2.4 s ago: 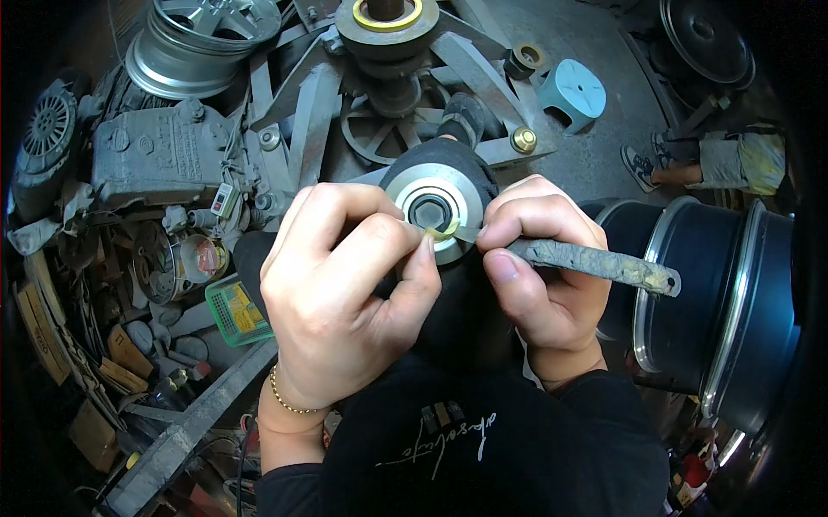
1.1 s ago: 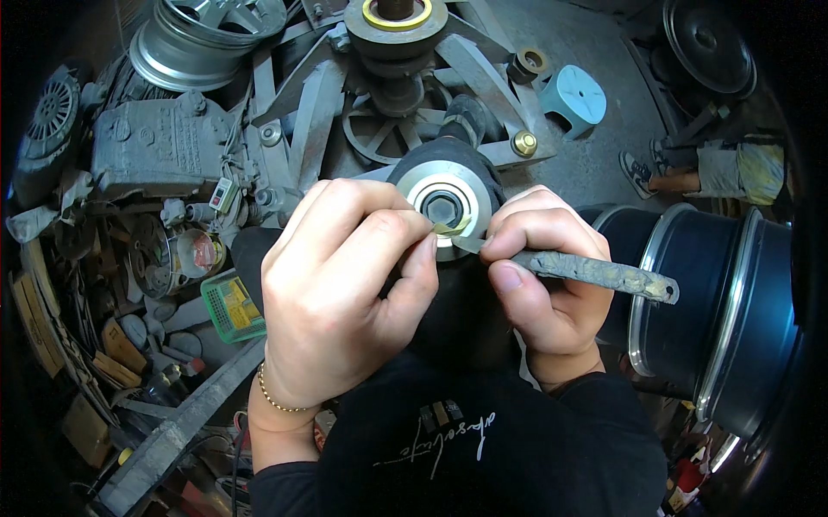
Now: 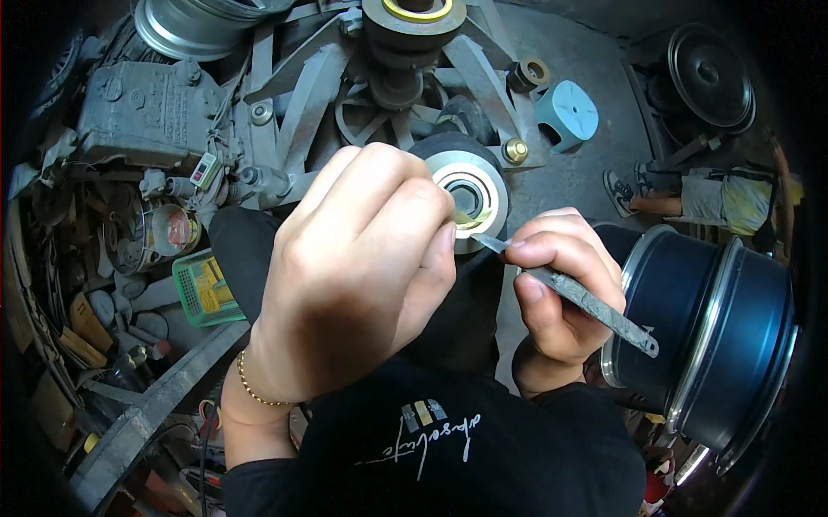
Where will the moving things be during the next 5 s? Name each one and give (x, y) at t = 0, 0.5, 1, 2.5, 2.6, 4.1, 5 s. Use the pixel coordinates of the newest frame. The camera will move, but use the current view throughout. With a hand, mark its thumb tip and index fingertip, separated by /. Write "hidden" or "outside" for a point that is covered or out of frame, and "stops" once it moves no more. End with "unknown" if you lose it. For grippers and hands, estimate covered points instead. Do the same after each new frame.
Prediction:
flat gray metal blade knife: (567, 290) (556, 289) (552, 295) (570, 276) (568, 277) (583, 264) (554, 291)
right hand: (503, 282)/(511, 247) (496, 275)/(499, 240) (488, 278)/(492, 241) (495, 256)/(497, 229) (492, 255)/(495, 229) (510, 250)/(514, 223) (474, 255)/(482, 230)

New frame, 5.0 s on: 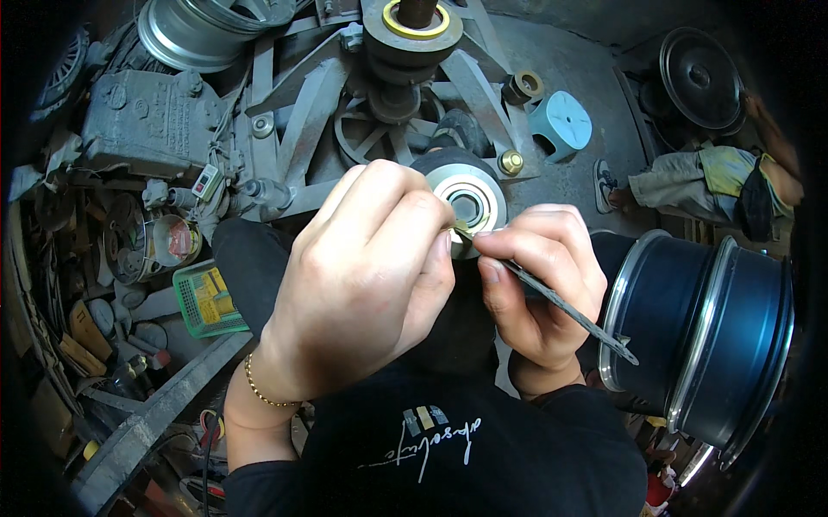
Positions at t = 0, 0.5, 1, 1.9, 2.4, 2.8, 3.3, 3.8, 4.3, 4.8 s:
round silver wheel center cap: (462, 209) (462, 211) (462, 212) (464, 214) (438, 205) (436, 206) (434, 205) (439, 206) stops
flat gray metal blade knife: (550, 295) (553, 295) (601, 300) (577, 230) (496, 183) (479, 198) (464, 209) (647, 255) (568, 256) (562, 236)
yellow masking tape strip: (459, 229) (439, 224) (450, 227) (443, 222) (408, 220) (394, 227) (390, 226) (401, 226) (442, 218) (444, 217)
left hand: (432, 235)/(442, 219) (427, 228)/(435, 207) (424, 224)/(425, 210) (412, 225)/(439, 184) (407, 229)/(425, 188) (417, 224)/(421, 203) (414, 220)/(415, 206) (411, 223)/(417, 205) (412, 218)/(415, 204) (415, 217)/(418, 203)
right hand: (474, 264)/(481, 240) (476, 261)/(479, 233) (528, 277)/(530, 252) (504, 238)/(510, 182) (439, 263)/(472, 160) (430, 257)/(470, 167) (426, 257)/(468, 171) (601, 265)/(539, 185) (492, 256)/(485, 220) (483, 245)/(468, 216)

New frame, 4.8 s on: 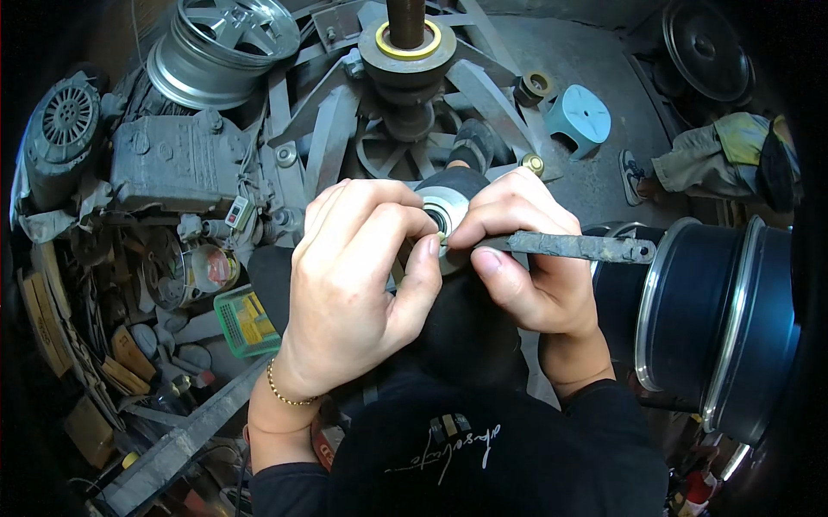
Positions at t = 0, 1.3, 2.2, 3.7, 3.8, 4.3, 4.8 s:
round silver wheel center cap: (437, 225) (435, 226) (429, 223) (438, 228) (450, 225) (467, 224) (467, 225)
flat gray metal blade knife: (556, 246) (549, 188) (542, 195) (585, 247) (598, 250) (593, 266) (577, 279)
yellow masking tape strip: (441, 239) (403, 260) (404, 257) (393, 238) (407, 238) (434, 248) (458, 238)
left hand: (414, 241)/(414, 229) (419, 237)/(416, 227) (416, 237)/(406, 224) (439, 275)/(423, 172) (462, 274)/(426, 176) (450, 264)/(434, 214) (435, 238)/(433, 232)
right hand: (477, 263)/(462, 236) (474, 231)/(470, 216) (459, 239)/(457, 220) (528, 264)/(508, 231) (536, 267)/(517, 235) (518, 274)/(508, 245) (499, 276)/(504, 246)

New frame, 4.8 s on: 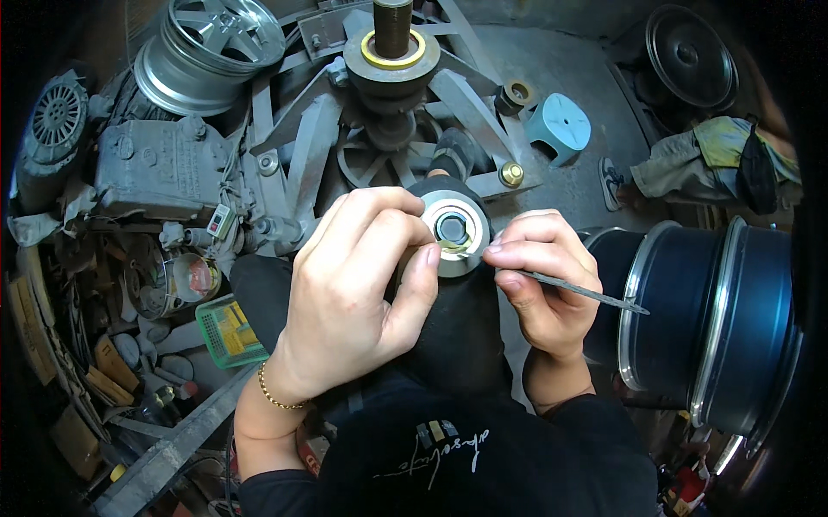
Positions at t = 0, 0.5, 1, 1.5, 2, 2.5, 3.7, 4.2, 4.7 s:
flat gray metal blade knife: (559, 283) (549, 282) (547, 293) (543, 300) (543, 300) (545, 294) (544, 294) (535, 301) (545, 291)
yellow masking tape strip: (442, 246) (413, 260) (410, 257) (408, 254) (409, 257) (408, 253) (409, 247) stops
left hand: (420, 246)/(418, 239) (422, 249)/(413, 247) (420, 249)/(408, 246) (424, 247)/(410, 243) (421, 249)/(406, 248) (423, 247)/(405, 244) (421, 243)/(405, 235) stops
right hand: (482, 282)/(487, 252) (472, 280)/(478, 250) (468, 282)/(470, 254) (464, 282)/(468, 255) (465, 282)/(467, 255) (466, 278)/(469, 253) (464, 279)/(466, 252) (460, 279)/(463, 251) (469, 278)/(470, 252)

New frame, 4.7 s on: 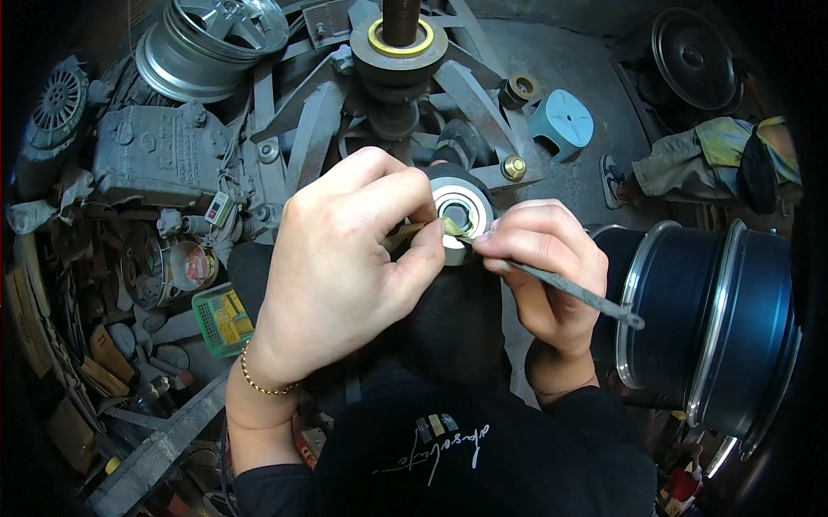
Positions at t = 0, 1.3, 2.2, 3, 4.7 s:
flat gray metal blade knife: (554, 280) (485, 206) (589, 268) (559, 280) (556, 282)
yellow masking tape strip: (417, 229) (430, 240) (424, 251) (416, 260) (412, 260)
left hand: (418, 222)/(410, 218) (407, 248)/(405, 232) (418, 255)/(405, 246) stops
right hand: (476, 266)/(479, 239) (458, 269)/(452, 161) (553, 281)/(517, 245) (485, 283)/(489, 253) (479, 273)/(481, 249)

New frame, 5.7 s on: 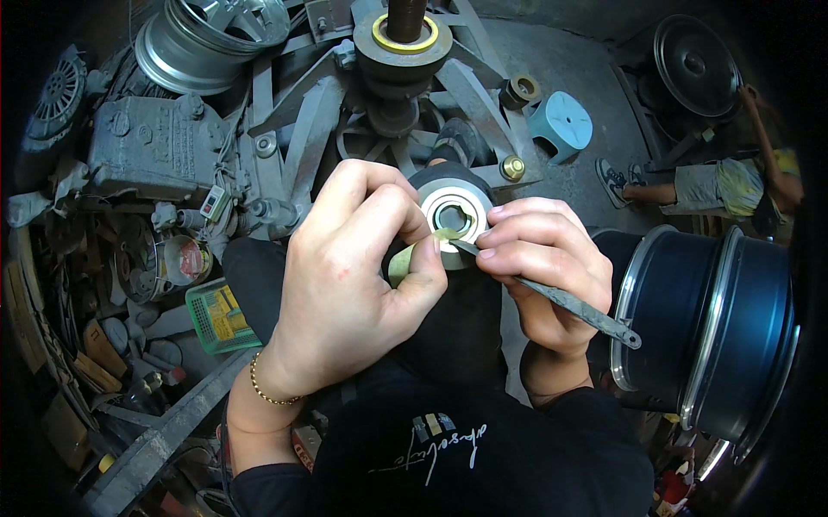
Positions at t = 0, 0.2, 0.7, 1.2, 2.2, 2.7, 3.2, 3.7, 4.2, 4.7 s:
flat gray metal blade knife: (549, 292) (553, 284) (545, 289) (547, 286) (554, 289) (559, 280) (563, 275) (580, 265) (518, 192) (507, 216)
yellow masking tape strip: (408, 256) (407, 253) (408, 245) (406, 239) (412, 239) (411, 240) (412, 239) (410, 239) (421, 231) (413, 245)
left hand: (420, 243)/(407, 238) (416, 239)/(407, 235) (418, 231)/(408, 226) (412, 229)/(406, 220) (418, 227)/(409, 220) (415, 228)/(409, 221) (417, 227)/(409, 220) (417, 228)/(409, 220) (402, 241)/(415, 222) (386, 254)/(411, 227)
right hand: (478, 274)/(477, 253) (480, 275)/(482, 250) (474, 272)/(474, 247) (475, 271)/(477, 243) (483, 272)/(479, 245) (492, 267)/(486, 246) (492, 266)/(487, 246) (514, 263)/(510, 241) (446, 271)/(489, 166) (443, 284)/(466, 180)

